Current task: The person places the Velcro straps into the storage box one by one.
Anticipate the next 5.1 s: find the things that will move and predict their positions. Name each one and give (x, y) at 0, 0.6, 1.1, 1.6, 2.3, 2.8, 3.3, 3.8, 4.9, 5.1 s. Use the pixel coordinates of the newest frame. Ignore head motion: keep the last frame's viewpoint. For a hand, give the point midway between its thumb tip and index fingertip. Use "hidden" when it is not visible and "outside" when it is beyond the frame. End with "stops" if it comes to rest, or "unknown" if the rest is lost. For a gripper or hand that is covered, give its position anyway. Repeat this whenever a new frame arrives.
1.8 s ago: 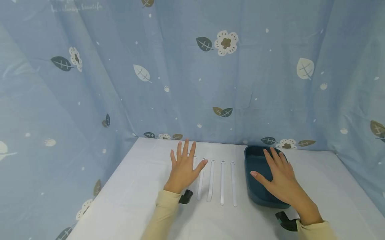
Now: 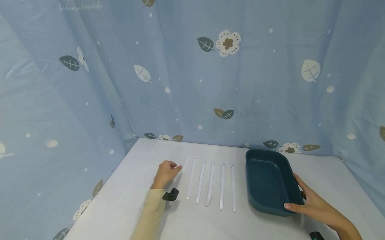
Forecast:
dark teal storage box: (273, 182) (269, 181) (267, 179) stops
white Velcro strap: (182, 176) (182, 176) (182, 176) (183, 176) (183, 176) (183, 176) (182, 175) (186, 173) (206, 168) (209, 167)
left hand: (177, 169) (177, 172) (179, 175) (179, 177) (180, 177) (180, 177) (180, 176) (184, 173) (204, 170) (208, 169)
right hand: (292, 187) (288, 189) (285, 188) (284, 188) stops

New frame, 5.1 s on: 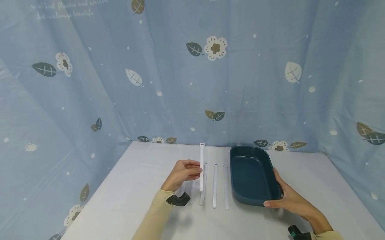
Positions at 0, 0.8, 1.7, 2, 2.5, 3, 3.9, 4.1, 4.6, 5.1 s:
white Velcro strap: (202, 167) (214, 164) (230, 163) (235, 162) (243, 163) (249, 166) (256, 170) (257, 171) (259, 173) (260, 175)
left hand: (200, 169) (213, 166) (229, 165) (235, 164) (242, 165) (249, 167) (257, 170) (257, 172) (259, 175) (261, 177)

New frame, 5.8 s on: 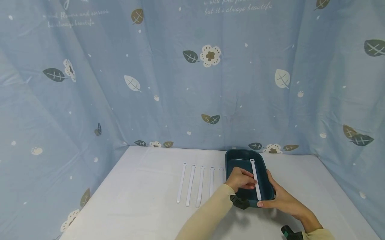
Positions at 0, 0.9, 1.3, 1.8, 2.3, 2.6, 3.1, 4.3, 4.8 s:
left hand: (256, 183) (256, 184) (256, 185) (257, 186) (258, 187) (258, 185) (254, 177) (208, 157) (190, 154)

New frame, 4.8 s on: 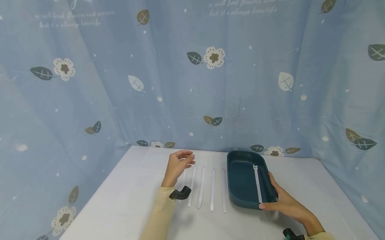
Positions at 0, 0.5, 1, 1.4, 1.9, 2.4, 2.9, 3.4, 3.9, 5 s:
left hand: (192, 155) (185, 158) (183, 163) (182, 165) (183, 168) (183, 170) (183, 173) (185, 178) stops

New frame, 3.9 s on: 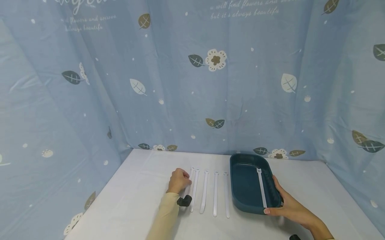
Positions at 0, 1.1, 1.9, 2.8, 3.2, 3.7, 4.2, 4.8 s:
white Velcro strap: (189, 186) (190, 185) (192, 182) (196, 177) (201, 174) (208, 170) (217, 168) (228, 168)
left hand: (187, 182) (188, 182) (190, 178) (194, 171) (198, 169) (206, 164) (215, 161) (226, 161)

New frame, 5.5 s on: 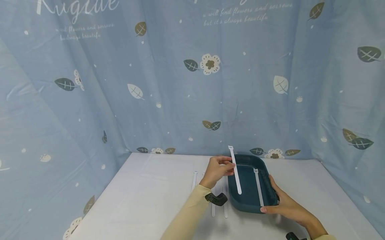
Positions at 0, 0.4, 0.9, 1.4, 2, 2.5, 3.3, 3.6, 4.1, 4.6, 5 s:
white Velcro strap: (235, 170) (240, 172) (245, 176) (248, 179) (252, 182) (254, 184) (255, 186) stops
left hand: (234, 164) (239, 166) (244, 170) (248, 173) (250, 176) (252, 178) (254, 181) stops

